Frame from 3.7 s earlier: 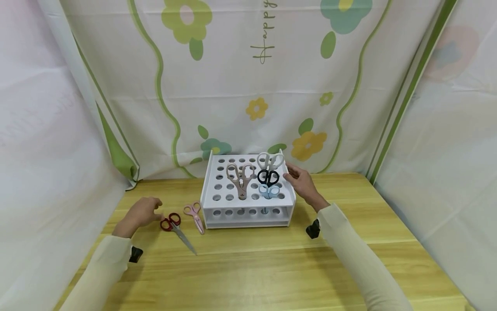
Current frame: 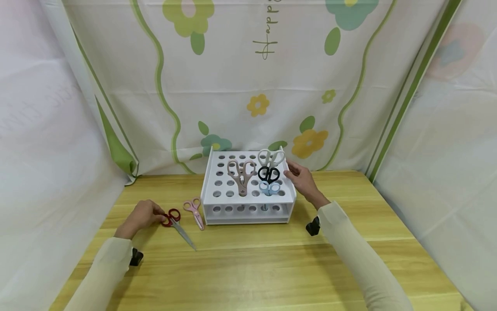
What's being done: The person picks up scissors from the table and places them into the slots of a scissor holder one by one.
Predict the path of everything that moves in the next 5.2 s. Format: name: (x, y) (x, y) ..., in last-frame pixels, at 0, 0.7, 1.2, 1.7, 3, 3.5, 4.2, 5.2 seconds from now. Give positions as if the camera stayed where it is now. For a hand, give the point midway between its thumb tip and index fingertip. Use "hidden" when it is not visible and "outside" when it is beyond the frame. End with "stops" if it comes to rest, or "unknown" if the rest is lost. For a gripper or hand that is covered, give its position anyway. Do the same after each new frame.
red-handled scissors: (175, 225) (176, 225) (175, 225) (175, 224) (178, 219) (179, 219) (178, 210) (178, 192)
left hand: (162, 220) (161, 220) (160, 219) (160, 216) (163, 210) (163, 208) (162, 195) (159, 176)

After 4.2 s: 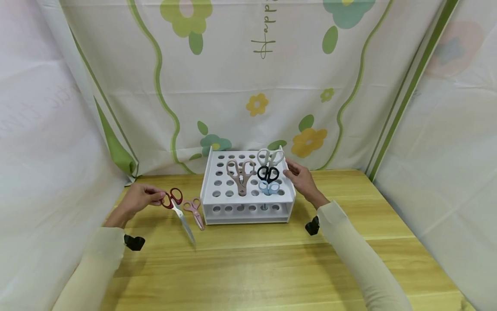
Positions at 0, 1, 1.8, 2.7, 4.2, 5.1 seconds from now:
red-handled scissors: (178, 210) (178, 192) (185, 177) (200, 171) (218, 158) (224, 157)
left hand: (161, 196) (159, 176) (168, 163) (182, 153) (200, 140) (208, 139)

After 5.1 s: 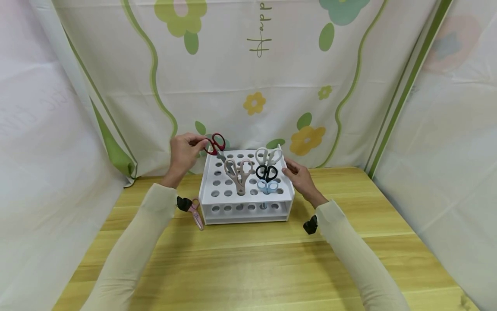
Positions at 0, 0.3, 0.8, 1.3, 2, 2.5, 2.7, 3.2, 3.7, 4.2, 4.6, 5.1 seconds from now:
red-handled scissors: (222, 156) (223, 157) (228, 161) (232, 165) (235, 169) stops
left hand: (206, 139) (208, 140) (214, 144) (220, 150) (226, 154) (227, 157) (227, 158) stops

